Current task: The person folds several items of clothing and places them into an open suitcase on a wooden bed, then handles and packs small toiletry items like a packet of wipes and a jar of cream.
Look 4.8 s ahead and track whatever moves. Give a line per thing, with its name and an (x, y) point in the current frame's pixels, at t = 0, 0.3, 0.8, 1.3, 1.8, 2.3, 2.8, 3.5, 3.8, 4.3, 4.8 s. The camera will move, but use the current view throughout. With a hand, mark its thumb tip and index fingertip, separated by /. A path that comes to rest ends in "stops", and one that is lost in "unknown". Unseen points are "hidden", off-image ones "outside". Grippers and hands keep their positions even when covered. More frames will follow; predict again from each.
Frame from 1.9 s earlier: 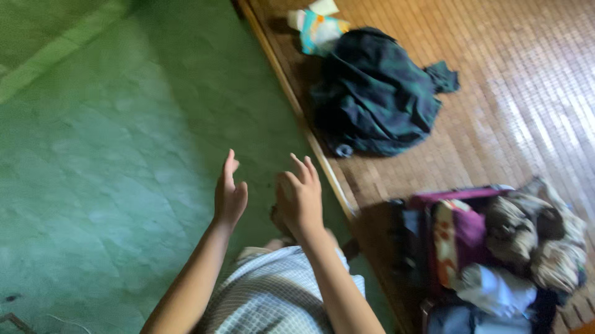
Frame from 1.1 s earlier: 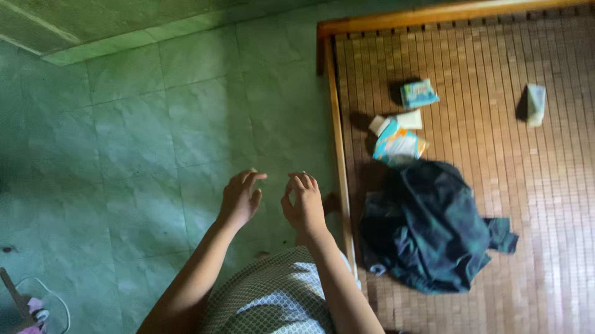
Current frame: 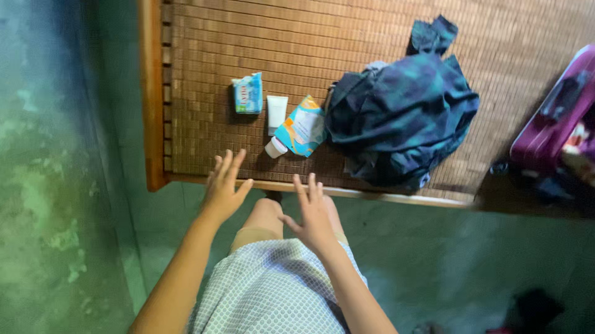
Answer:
teal and orange face mask packet: (302, 128) (302, 128) (302, 128) (302, 128) (300, 128) (321, 136) (307, 166) (377, 225) (434, 300) outside outside
left hand: (253, 183)/(242, 151) (282, 173)/(279, 149) (276, 156)/(276, 148) (293, 137)/(298, 133) (284, 139)/(285, 131) (297, 149)/(302, 145) (271, 181)/(277, 175) (325, 257)/(334, 247) (378, 308)/(375, 283) outside outside
right hand: (279, 218)/(295, 175) (293, 200)/(309, 170) (326, 182)/(337, 164) (328, 180)/(337, 169) (335, 183)/(341, 174) (332, 194)/(335, 183) (319, 219)/(325, 200) (371, 261)/(383, 238) outside/(432, 320) outside outside

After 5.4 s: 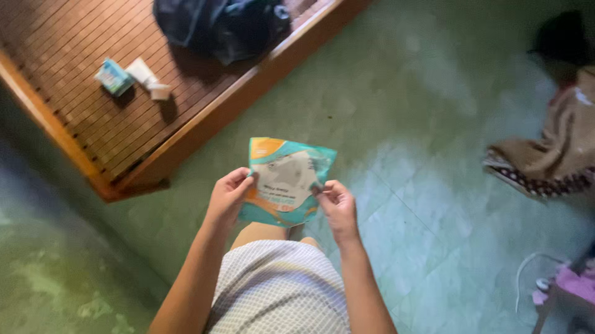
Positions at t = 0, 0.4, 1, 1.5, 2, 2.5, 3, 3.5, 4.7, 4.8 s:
teal and orange face mask packet: (286, 181) (284, 190) (276, 180) (280, 155) (303, 110) (327, 40) outside outside outside outside
left hand: (254, 177)/(257, 178) (252, 182)/(258, 186) (242, 170)/(250, 175) (248, 143)/(255, 149) (275, 97)/(282, 104) (305, 23)/(309, 31) outside outside outside outside
right hand: (316, 190)/(317, 187) (318, 200)/(314, 198) (304, 193)/(306, 194) (313, 172)/(310, 167) (331, 130)/(332, 127) (354, 71)/(353, 70) outside outside outside outside

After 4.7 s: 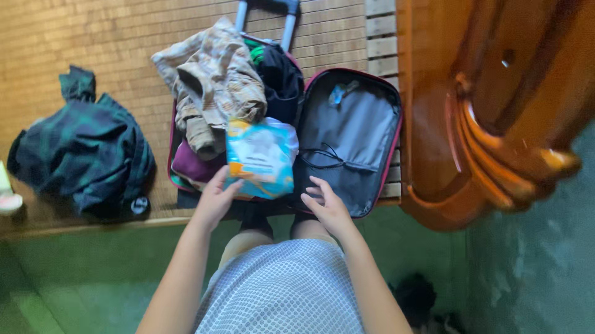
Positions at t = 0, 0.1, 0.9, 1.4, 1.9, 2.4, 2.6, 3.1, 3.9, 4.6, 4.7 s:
teal and orange face mask packet: (260, 160) (286, 165) (269, 175) (248, 215) (201, 228) (166, 232) (152, 224) (156, 210) (151, 204) (234, 191) (251, 191)
left hand: (243, 184)/(243, 167) (259, 190)/(261, 169) (255, 198)/(247, 167) (218, 263)/(232, 209) (195, 246)/(209, 220) (139, 257)/(149, 239) (112, 244)/(128, 221) (137, 216)/(122, 188) (129, 217)/(129, 190) (205, 203)/(206, 173) (228, 197)/(226, 171)
right hand: (304, 199)/(312, 179) (305, 196)/(310, 179) (280, 196)/(268, 190) (229, 226)/(233, 186) (199, 264)/(199, 194) (207, 214)/(208, 199) (196, 205)/(199, 198) (171, 229)/(179, 187) (173, 212)/(173, 182) (252, 204)/(260, 180) (265, 207)/(276, 183)

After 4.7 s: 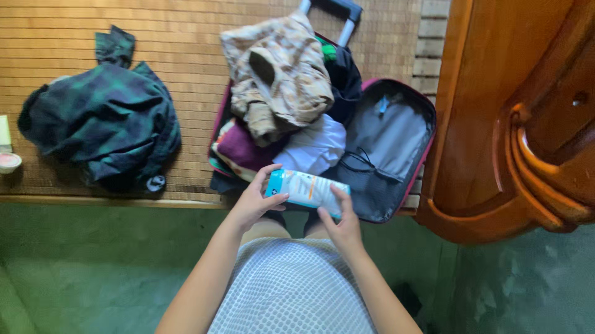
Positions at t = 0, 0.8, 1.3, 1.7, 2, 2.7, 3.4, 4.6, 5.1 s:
teal and orange face mask packet: (308, 192) (325, 160) (360, 132) (346, 142) (345, 143) (343, 192) (343, 192) (343, 192) hidden
left hand: (287, 197)/(281, 167) (324, 156)/(329, 141) (361, 126)/(379, 117) (359, 142)/(359, 136) (349, 148)/(352, 135) (315, 162)/(323, 139) (191, 256)/(157, 248) outside outside
right hand: (319, 209)/(332, 186) (354, 169)/(365, 150) (349, 162)/(358, 146) (351, 160)/(359, 147) (350, 165)/(359, 147) (325, 172)/(347, 148) (236, 245)/(218, 216) outside (111, 321)/(66, 320)

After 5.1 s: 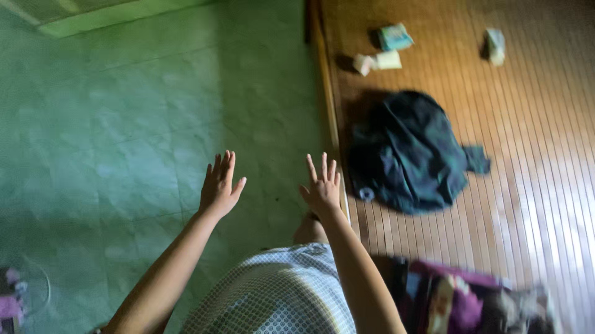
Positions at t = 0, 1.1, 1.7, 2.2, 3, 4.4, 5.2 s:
small cream jar with white lid: (363, 64) (363, 64) (363, 64) (363, 64) (363, 64) outside outside
left hand: (244, 178)/(230, 151) (231, 3)/outside outside outside (340, 13)/(355, 16) outside outside
right hand: (299, 189)/(309, 155) (291, 48)/(312, 18) (325, 29)/(354, 0) (332, 24)/(368, 24) (323, 45)/(333, 62) outside outside

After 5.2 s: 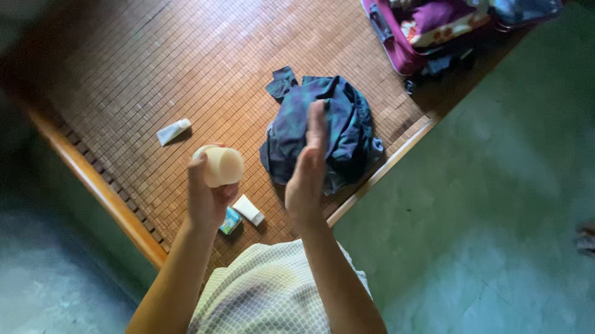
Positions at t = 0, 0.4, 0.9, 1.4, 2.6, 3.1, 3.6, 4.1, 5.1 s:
small cream jar with white lid: (219, 165) (243, 167) (242, 172) (244, 173) (241, 226) (237, 253) (311, 242) (419, 241) (477, 141)
left hand: (219, 162)/(236, 151) (237, 172)/(241, 148) (254, 192)/(237, 151) (225, 174)/(232, 148) (220, 197)/(234, 208) (221, 261)/(240, 228) (312, 250)/(308, 217) (430, 254)/(417, 211) (493, 126)/(484, 126)
right hand: (296, 151)/(299, 110) (344, 141)/(339, 94) (248, 165)/(240, 148) (251, 158)/(242, 157) (264, 223)/(248, 208) (243, 265)/(255, 233) (321, 252)/(319, 225) (447, 255)/(419, 221) (507, 137)/(476, 142)

